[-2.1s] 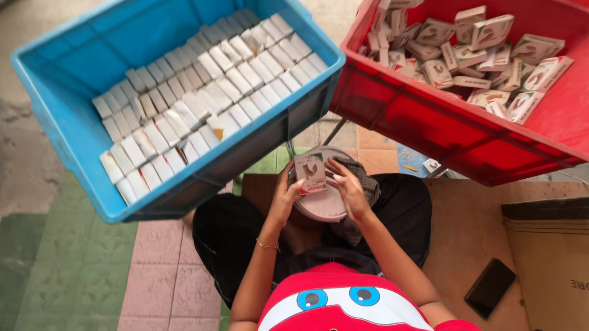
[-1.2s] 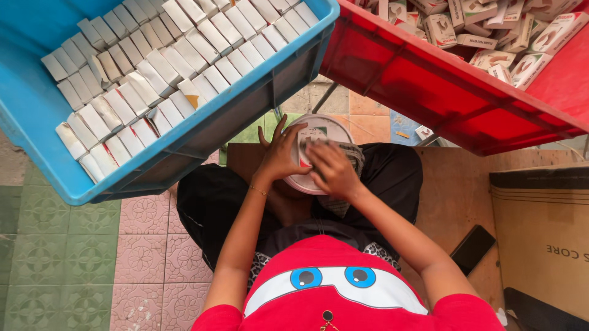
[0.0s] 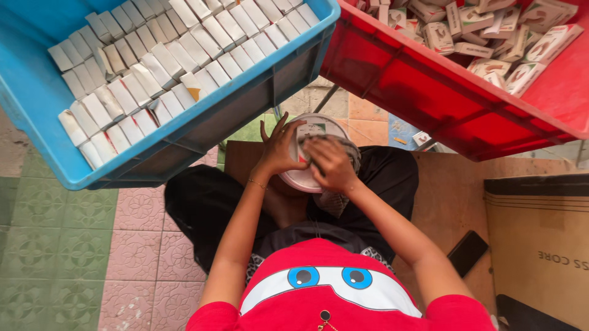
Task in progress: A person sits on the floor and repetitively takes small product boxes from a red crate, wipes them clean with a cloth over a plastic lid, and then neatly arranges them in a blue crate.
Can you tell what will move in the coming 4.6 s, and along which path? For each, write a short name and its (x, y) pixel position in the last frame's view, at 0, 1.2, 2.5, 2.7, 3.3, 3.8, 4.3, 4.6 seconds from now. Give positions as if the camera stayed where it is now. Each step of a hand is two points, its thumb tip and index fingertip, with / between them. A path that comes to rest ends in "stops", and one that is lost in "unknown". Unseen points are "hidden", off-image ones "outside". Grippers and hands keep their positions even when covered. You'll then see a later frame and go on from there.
grey checkered cloth: (339, 164) (344, 167) (341, 169) (343, 167) (343, 172) (341, 181) (345, 171) (344, 172)
right hand: (309, 171)/(303, 151) (302, 187)/(301, 160) (323, 170)/(318, 151) (306, 187)/(302, 164) (301, 170)/(299, 161) (316, 149)/(304, 143) (298, 175)/(298, 161) (296, 164)/(298, 152)

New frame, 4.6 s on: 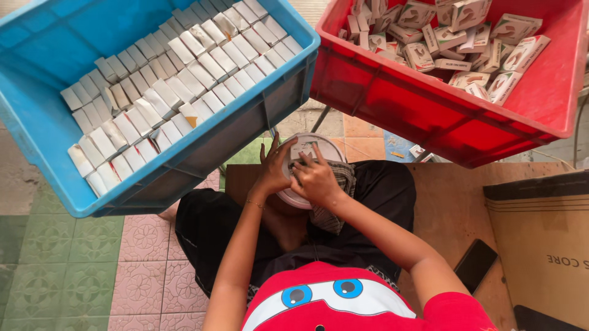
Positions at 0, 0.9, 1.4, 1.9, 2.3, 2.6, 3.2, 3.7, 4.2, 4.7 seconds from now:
grey checkered cloth: (338, 186) (331, 190) (333, 187) (336, 186) (327, 198) (327, 198) (323, 194) (325, 192) (325, 201) (319, 193)
right hand: (290, 181)/(292, 170) (292, 174)/(293, 157) (292, 180)/(292, 156) (290, 188)/(292, 163) (304, 191)/(292, 180) (304, 181)/(295, 163) (306, 178)/(297, 169) (306, 179)/(299, 168) (301, 193)/(294, 184) (310, 176)/(302, 160)

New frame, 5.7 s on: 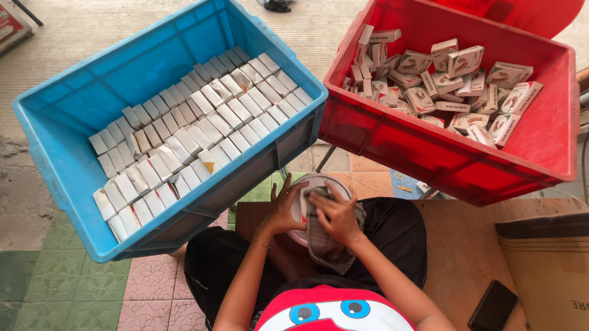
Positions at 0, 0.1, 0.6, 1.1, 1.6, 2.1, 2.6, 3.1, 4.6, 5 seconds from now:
left hand: (307, 234)/(308, 192) (307, 233)/(308, 191) (305, 232)/(308, 190) (308, 232)/(307, 189) (309, 232)/(308, 189) (310, 233)/(307, 190) (311, 233)/(307, 190) (310, 233)/(307, 190) (326, 235)/(307, 191) (321, 234)/(313, 189)
right hand: (318, 215)/(309, 203) (318, 215)/(311, 201) (312, 228)/(304, 218) (326, 207)/(318, 197) (319, 225)/(308, 219) (329, 218)/(319, 205) (323, 236)/(313, 220) (313, 229)/(312, 203) (326, 221)/(319, 216) (318, 231)/(307, 208)

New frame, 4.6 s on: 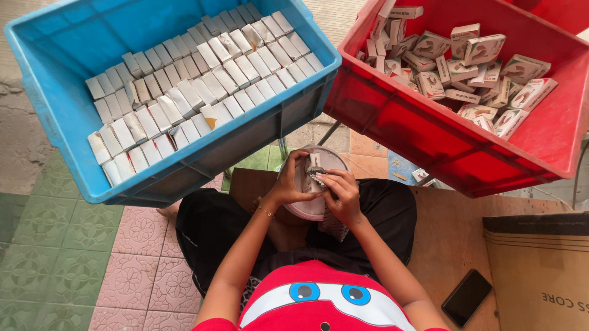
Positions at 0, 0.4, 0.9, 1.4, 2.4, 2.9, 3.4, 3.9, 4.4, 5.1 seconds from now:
left hand: (323, 203)/(309, 158) (317, 203)/(315, 157) (318, 205)/(319, 162) (321, 209)/(322, 162) (316, 209)/(323, 160) (318, 210)/(322, 162) (317, 208)/(321, 162) (317, 209)/(320, 162) (318, 208)/(317, 159) (306, 209)/(310, 161)
right hand: (324, 189)/(318, 183) (316, 198)/(307, 175) (315, 213)/(302, 195) (317, 204)/(307, 175) (324, 212)/(308, 189) (332, 190)/(320, 173) (320, 201)/(313, 192) (318, 196)/(315, 192) (325, 179)/(316, 169) (319, 229)/(314, 210)

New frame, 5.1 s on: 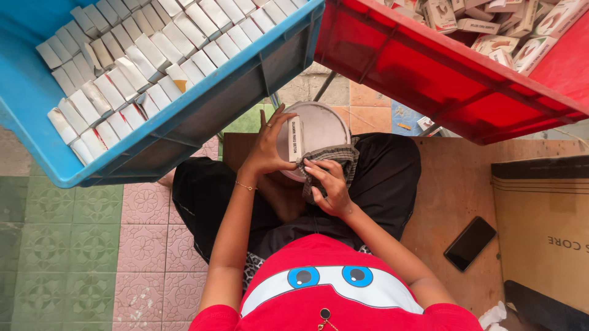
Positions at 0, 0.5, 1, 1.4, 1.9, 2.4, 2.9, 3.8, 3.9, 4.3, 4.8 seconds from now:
grey checkered cloth: (331, 165) (327, 168) (325, 159) (323, 157) (328, 160) (325, 170) (332, 167) (327, 174) (327, 168) (331, 166) (331, 171)
left hand: (298, 173)/(298, 120) (299, 167)/(295, 118) (300, 162)/(294, 116) (296, 161)/(290, 119) (298, 165)/(294, 116) stops
right hand: (313, 193)/(306, 173) (299, 174)/(294, 147) (292, 153)/(291, 130) (288, 144)/(290, 118) (296, 158)/(299, 126) (308, 157)/(305, 137) (305, 155)/(307, 132) (300, 162)/(291, 147) (310, 143)/(302, 126) (303, 145)/(301, 126) (297, 167)/(287, 153)

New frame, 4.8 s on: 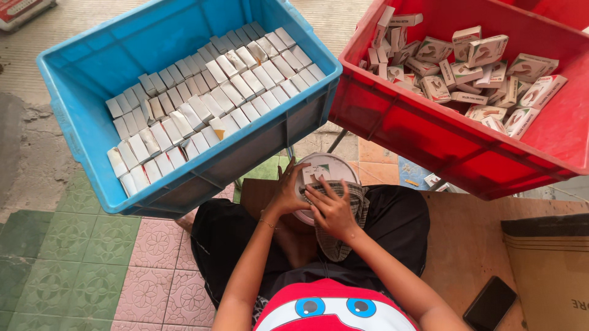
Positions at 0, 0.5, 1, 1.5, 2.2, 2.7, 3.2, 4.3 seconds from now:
small white printed product box: (316, 181) (314, 184) (315, 182) (313, 185) (324, 151) (326, 162) (327, 173) (318, 191)
grey checkered cloth: (343, 217) (341, 213) (339, 214) (338, 214) (347, 218) (358, 207) (333, 232) (348, 209)
left hand: (315, 212)/(310, 171) (316, 213)/(309, 170) (315, 211)/(309, 169) (314, 214)/(307, 172) (329, 179)/(331, 141) unknown
right hand: (312, 212)/(304, 199) (325, 189)/(321, 175) (310, 206)/(304, 194) (326, 190)/(320, 178) (357, 176)/(356, 184) (372, 235)/(380, 227) (340, 209)/(336, 192) (323, 215)/(325, 189)

